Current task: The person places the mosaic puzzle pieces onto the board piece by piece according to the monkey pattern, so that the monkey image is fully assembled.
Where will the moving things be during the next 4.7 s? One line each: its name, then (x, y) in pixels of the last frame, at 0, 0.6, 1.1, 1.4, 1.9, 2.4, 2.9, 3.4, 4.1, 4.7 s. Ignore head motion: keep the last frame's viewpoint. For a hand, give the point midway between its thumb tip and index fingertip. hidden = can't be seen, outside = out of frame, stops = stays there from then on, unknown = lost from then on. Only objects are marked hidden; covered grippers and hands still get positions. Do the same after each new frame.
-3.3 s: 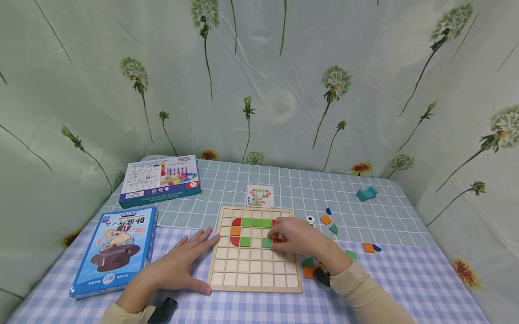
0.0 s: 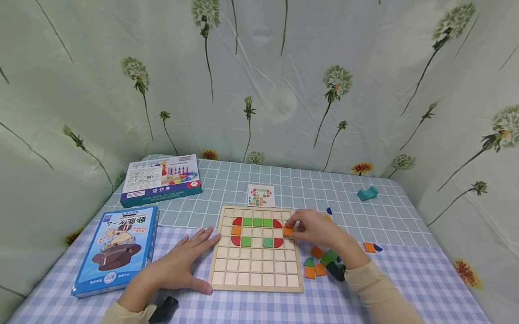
orange square tile: (288, 231) (279, 232) stops
right hand: (285, 235) (276, 236) (276, 236) (276, 240) (277, 245) (273, 244) (264, 246) (279, 232) (306, 230) (306, 231)

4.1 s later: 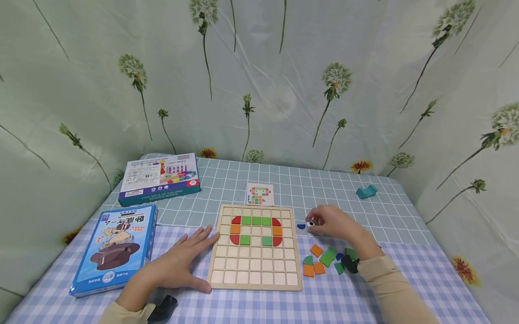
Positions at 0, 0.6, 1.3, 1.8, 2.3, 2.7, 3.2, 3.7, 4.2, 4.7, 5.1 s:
white round eye piece: (311, 223) (310, 224) (305, 223) (273, 224) (249, 227) (246, 229) stops
right hand: (305, 228) (306, 229) (302, 227) (270, 229) (245, 231) (242, 232) (242, 233) (252, 236) (262, 244) (262, 245) (282, 222)

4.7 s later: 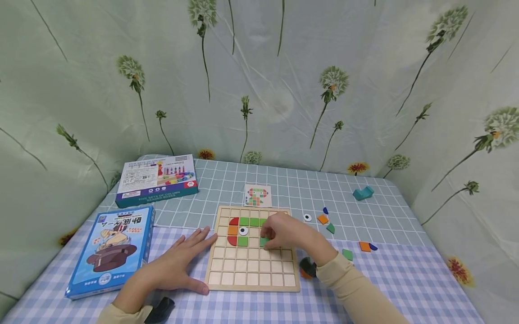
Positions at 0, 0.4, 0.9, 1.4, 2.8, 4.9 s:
white round eye piece: (307, 218) (307, 217) (307, 217) (308, 217) (274, 223) (263, 232)
right hand: (260, 246) (280, 223) (304, 220) (304, 221) (271, 227) (264, 233)

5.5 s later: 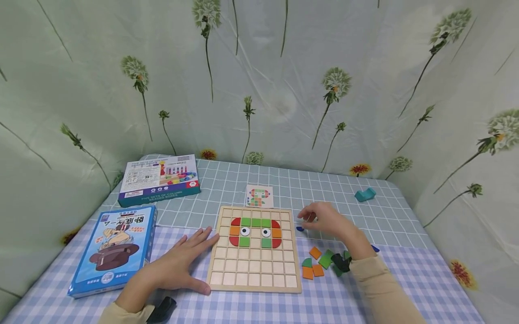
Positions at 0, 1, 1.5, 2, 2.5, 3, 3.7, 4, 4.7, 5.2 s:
blue semicircle piece: (300, 229) (302, 226) (303, 227) (303, 227) (296, 222) (271, 220) (232, 228) (226, 229) stops
right hand: (298, 224) (298, 231) (302, 231) (301, 232) (294, 226) (269, 224) (229, 231) (224, 231) stops

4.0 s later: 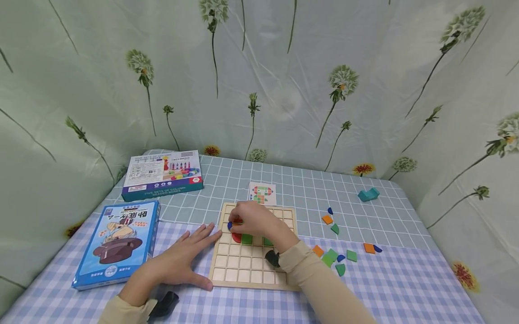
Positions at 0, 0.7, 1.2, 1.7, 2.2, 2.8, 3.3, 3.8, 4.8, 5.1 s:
right hand: (227, 228) (226, 229) (225, 229) (225, 230) (229, 224) (277, 211) (234, 224) (226, 228) (301, 204) (320, 210)

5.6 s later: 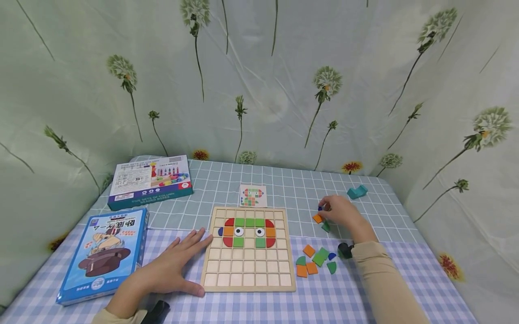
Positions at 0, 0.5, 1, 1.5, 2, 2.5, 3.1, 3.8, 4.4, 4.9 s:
blue semicircle piece: (320, 208) (322, 210) (322, 210) (321, 210) (321, 210) (321, 209) (321, 208) (292, 227) (280, 232) (278, 233)
right hand: (317, 213) (320, 214) (320, 214) (320, 215) (320, 215) (321, 212) (318, 212) (288, 229) (277, 236) (276, 236)

